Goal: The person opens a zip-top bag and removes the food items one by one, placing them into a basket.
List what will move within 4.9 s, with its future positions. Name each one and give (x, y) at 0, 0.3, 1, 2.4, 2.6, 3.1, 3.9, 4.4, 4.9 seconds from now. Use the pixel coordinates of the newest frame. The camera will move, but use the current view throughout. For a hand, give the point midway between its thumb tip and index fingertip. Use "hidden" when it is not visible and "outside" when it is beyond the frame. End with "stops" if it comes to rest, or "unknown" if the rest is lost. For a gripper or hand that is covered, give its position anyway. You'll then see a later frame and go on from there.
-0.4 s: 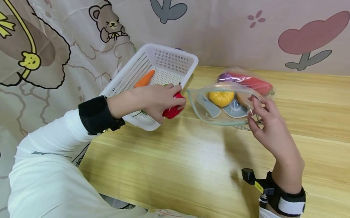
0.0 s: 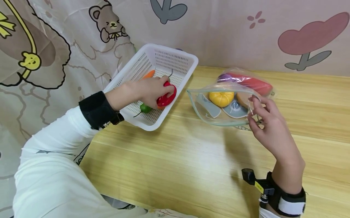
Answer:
red bell pepper: (167, 95) (167, 96) (174, 84) stops
yellow pumpkin: (221, 96) (221, 96) (221, 96) (230, 100) (229, 101) (224, 110) (211, 118) (158, 90) (156, 105)
left hand: (165, 102) (165, 98) (180, 100) (234, 102) (233, 103) (234, 112) (213, 123) (163, 92) (165, 101)

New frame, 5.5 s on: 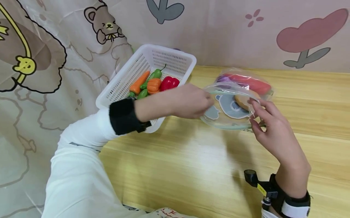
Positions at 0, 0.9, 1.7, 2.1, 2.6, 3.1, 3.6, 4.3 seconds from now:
tan potato: (247, 99) hidden (243, 106) (240, 111) (227, 108) (203, 111) (171, 96) (167, 85)
left hand: (206, 107) (244, 113) (248, 111) (246, 111) (233, 111) (207, 112) (176, 96) (172, 83)
right hand: (254, 112) (248, 113) (248, 112) (250, 112) (251, 112) (244, 114) (243, 114) (247, 114)

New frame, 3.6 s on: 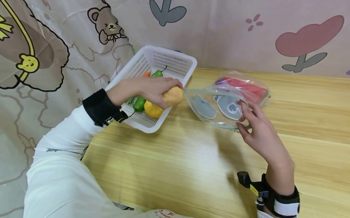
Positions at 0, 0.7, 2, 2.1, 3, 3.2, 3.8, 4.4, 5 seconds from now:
tan potato: (172, 96) (169, 86) (169, 91) stops
purple onion: (221, 84) (221, 84) (221, 84) (221, 84) (227, 87) (228, 87) (213, 90) (197, 93) (165, 82)
left hand: (177, 97) (173, 84) (227, 113) (226, 113) unknown
right hand: (242, 115) (246, 115) (239, 114) (235, 115) (211, 119) (210, 119) (224, 116) (240, 114) (252, 113)

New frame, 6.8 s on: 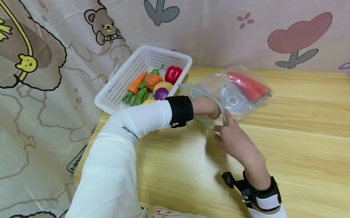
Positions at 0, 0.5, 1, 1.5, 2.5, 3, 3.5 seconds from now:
clear zip-top bag: (228, 95) (227, 97) (225, 100) (228, 102) (236, 95) stops
orange-red chili pepper: (248, 90) (248, 90) (248, 90) (248, 100) (222, 106) (189, 109) (152, 95)
right hand: (218, 134) (213, 137) (203, 141) (204, 143) (229, 128) (234, 126) (235, 126)

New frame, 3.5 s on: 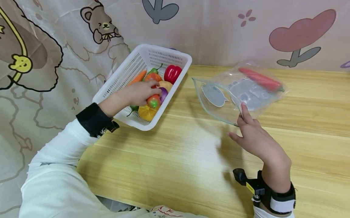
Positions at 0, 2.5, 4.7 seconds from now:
clear zip-top bag: (238, 93) (228, 108) (240, 99)
orange-red chili pepper: (152, 96) (140, 86) (140, 86)
red chili pepper: (261, 79) (255, 104) hidden
left hand: (157, 98) (241, 89) (231, 108)
right hand: (236, 126) (203, 125) (238, 110)

